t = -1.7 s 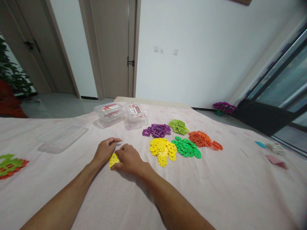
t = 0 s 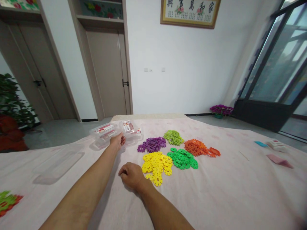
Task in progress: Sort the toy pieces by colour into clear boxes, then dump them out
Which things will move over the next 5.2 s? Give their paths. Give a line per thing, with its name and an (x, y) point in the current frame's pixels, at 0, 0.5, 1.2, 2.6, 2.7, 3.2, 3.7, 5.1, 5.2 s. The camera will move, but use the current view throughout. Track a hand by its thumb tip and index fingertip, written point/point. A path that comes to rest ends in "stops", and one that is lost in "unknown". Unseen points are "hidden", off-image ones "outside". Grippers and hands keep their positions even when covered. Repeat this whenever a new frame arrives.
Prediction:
clear plastic box: (130, 133) (122, 147) (118, 162) (123, 161) (124, 160) (123, 160) (112, 161) (119, 181) (119, 181)
clear lid with label: (129, 127) (124, 137) (124, 152) (127, 154) (128, 153) (127, 154) (135, 152) (98, 155) (98, 155)
left hand: (123, 131)/(123, 134) (114, 143)/(112, 146) (115, 155)/(115, 154) (128, 159)/(125, 147) (128, 159)/(125, 148) (125, 157)/(122, 148) (104, 157)/(104, 152) (114, 163)/(116, 160) (112, 160)/(115, 158)
right hand: (124, 176)/(119, 175) (128, 170)/(124, 169) (126, 162)/(123, 159) (130, 156)/(131, 156) (133, 154)/(133, 156) (129, 157)/(131, 160) (144, 146)/(145, 150) (147, 154)/(149, 148) (147, 157)/(152, 148)

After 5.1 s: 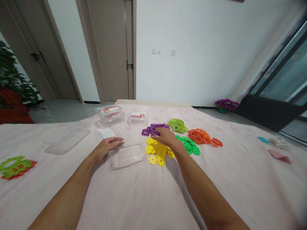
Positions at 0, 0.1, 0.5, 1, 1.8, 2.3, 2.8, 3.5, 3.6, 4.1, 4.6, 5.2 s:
handful of yellow toy pieces: hidden hidden (155, 144) (155, 143) (155, 128) (130, 153) (130, 153) (130, 153) (130, 153) (130, 153) hidden hidden
handful of yellow toy pieces: hidden hidden hidden hidden hidden hidden hidden (147, 148) (146, 148) (154, 137) (133, 148) (126, 153)
right hand: (153, 137)/(155, 132) (153, 140)/(157, 133) (152, 145)/(156, 137) (154, 142)/(153, 138) (151, 125)/(149, 124) (145, 130)/(142, 131) (145, 147)/(143, 138) (144, 151)/(146, 147) (145, 150)/(145, 148) (152, 137)/(151, 133) (138, 134)/(135, 130) (160, 157)/(158, 141)

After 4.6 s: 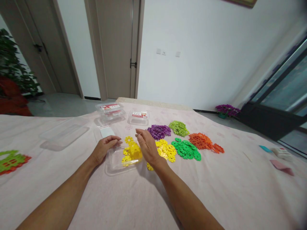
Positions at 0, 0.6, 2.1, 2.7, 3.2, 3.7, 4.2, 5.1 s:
handful of yellow toy pieces: (133, 149) (125, 154) hidden hidden hidden hidden hidden hidden
handful of yellow toy pieces: (166, 149) (162, 149) (157, 145) (140, 139) (128, 153) hidden hidden hidden
right hand: (140, 136)/(136, 131) (160, 160)/(159, 143) (158, 148)/(158, 144) (141, 144)/(141, 138) (152, 146)/(150, 138) (151, 153)/(148, 146) (151, 152)/(146, 148) (148, 151)/(145, 145)

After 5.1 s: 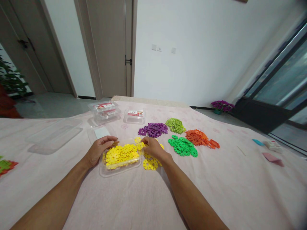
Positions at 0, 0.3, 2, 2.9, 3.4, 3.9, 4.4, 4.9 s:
right hand: (145, 150)/(141, 144) (144, 147)/(143, 143) (138, 145)/(135, 143) (143, 136)/(142, 133) (153, 144)/(158, 142) (157, 149)/(158, 141) (155, 145)/(156, 140) (144, 142)/(144, 135)

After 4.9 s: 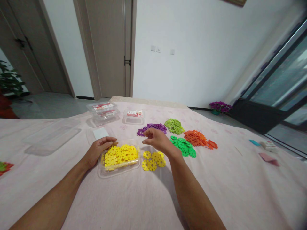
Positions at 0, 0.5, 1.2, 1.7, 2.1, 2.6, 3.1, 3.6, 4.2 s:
handful of yellow toy pieces: (154, 161) (154, 160) (158, 150) (148, 156) (148, 158) (147, 164) (134, 147) hidden hidden
left hand: (114, 143)/(116, 140) (114, 143)/(115, 140) (114, 143)/(115, 140) (114, 143)/(115, 140) (114, 143)/(115, 140) (114, 143)/(115, 140) (113, 140)/(115, 140) (97, 137)/(103, 138) (103, 145)/(102, 143)
right hand: (143, 143)/(143, 136) (160, 167)/(155, 152) (159, 153)/(155, 143) (149, 160)/(145, 151) (150, 163)/(145, 151) (151, 170)/(147, 160) (137, 141)/(140, 134) (131, 160)/(128, 160) (134, 145)/(133, 150)

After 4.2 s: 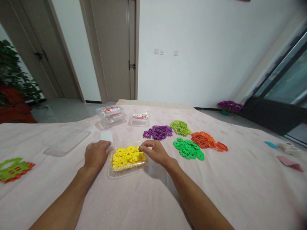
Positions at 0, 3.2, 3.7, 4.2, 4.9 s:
clear plastic box: (127, 161) (129, 164) (131, 160) (137, 149) (166, 118)
clear lid with label: (105, 137) (129, 153) (130, 151) (136, 141) (166, 112)
left hand: (111, 147)/(110, 145) (121, 152)/(119, 151) (123, 151)/(122, 145) (126, 140)/(129, 138) (130, 148)/(130, 144)

